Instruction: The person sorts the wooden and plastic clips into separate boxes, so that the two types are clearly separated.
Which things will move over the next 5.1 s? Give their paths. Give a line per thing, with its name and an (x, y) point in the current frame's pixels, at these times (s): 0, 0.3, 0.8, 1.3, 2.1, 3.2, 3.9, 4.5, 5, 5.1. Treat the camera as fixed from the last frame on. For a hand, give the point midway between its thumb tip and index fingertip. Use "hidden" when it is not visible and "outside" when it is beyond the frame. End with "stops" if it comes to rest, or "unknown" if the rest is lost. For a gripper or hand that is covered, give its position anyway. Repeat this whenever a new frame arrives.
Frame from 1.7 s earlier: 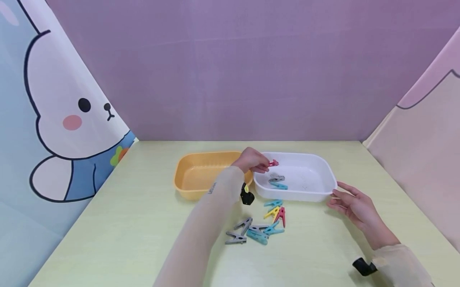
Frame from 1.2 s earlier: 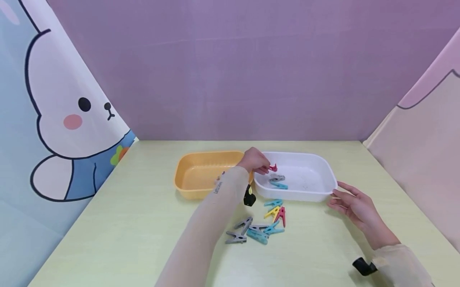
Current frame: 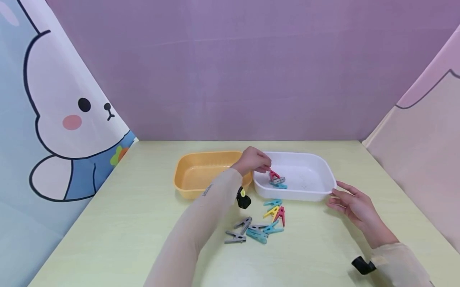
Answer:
gray plastic clothespin: (236, 238) (236, 238) (236, 238) (236, 238) (236, 238) (235, 239) (233, 238) (234, 231) (240, 221) (241, 220)
left hand: (270, 163) (270, 164) (266, 176) (253, 196) (232, 226) (225, 241) (224, 239) (225, 231) (229, 222) (231, 220)

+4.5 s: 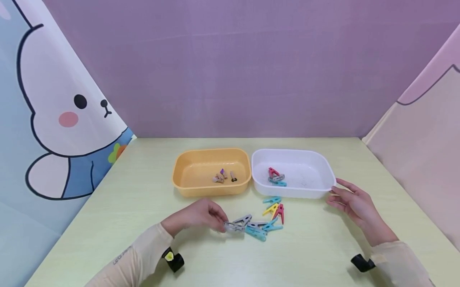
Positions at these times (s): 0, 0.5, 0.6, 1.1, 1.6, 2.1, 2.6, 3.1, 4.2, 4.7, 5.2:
gray plastic clothespin: (234, 228) (240, 218) (241, 216) (249, 203) (254, 191) (260, 178) (268, 167) (274, 159) (282, 151) (277, 155) (281, 161)
left hand: (225, 228) (229, 218) (230, 217) (238, 204) (245, 193) (250, 181) (258, 171) (264, 163) (274, 155) (272, 158) (276, 162)

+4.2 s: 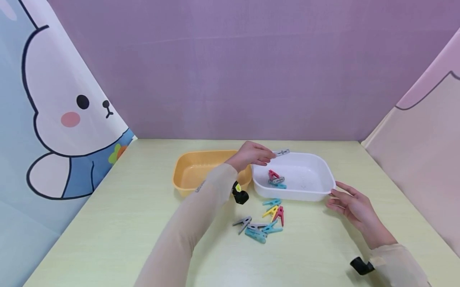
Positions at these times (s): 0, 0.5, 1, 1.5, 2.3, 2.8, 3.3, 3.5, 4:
gray plastic clothespin: (282, 152) (277, 156) (281, 162) (284, 171) stops
left hand: (274, 156) (272, 159) (276, 163) (279, 172) (278, 174) (279, 170) (275, 173) (273, 179) unknown

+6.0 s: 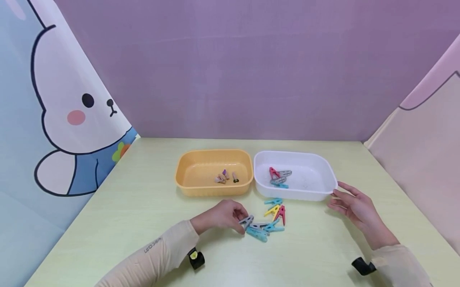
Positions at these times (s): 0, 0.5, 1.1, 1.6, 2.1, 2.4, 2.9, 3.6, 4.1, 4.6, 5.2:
gray plastic clothespin: (247, 222) (245, 221) (248, 209) (254, 196) (261, 180) (264, 170) (267, 159) (269, 152) (268, 156) (266, 161) (267, 161)
left hand: (245, 227) (243, 225) (244, 212) (250, 198) (258, 181) (261, 170) (265, 159) (269, 151) (270, 155) (267, 159) (266, 159)

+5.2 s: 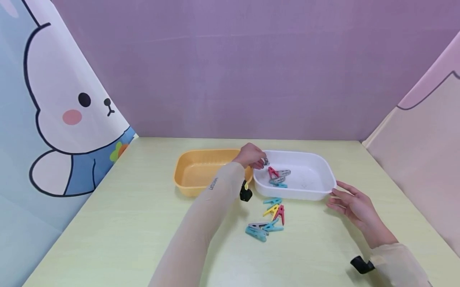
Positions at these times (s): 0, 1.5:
gray plastic clothespin: (266, 161) (267, 171)

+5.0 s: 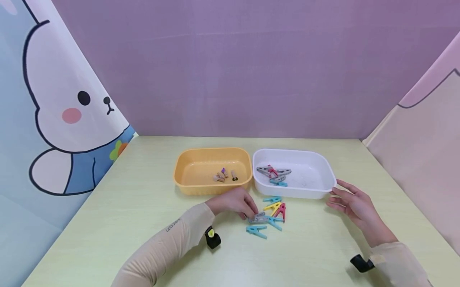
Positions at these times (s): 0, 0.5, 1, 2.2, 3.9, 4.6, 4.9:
gray plastic clothespin: (259, 218) (258, 216) (261, 212) (273, 181) (278, 160) (277, 170) (277, 174)
left hand: (255, 217) (255, 215) (258, 211) (271, 181) (276, 161) (275, 169) (273, 168)

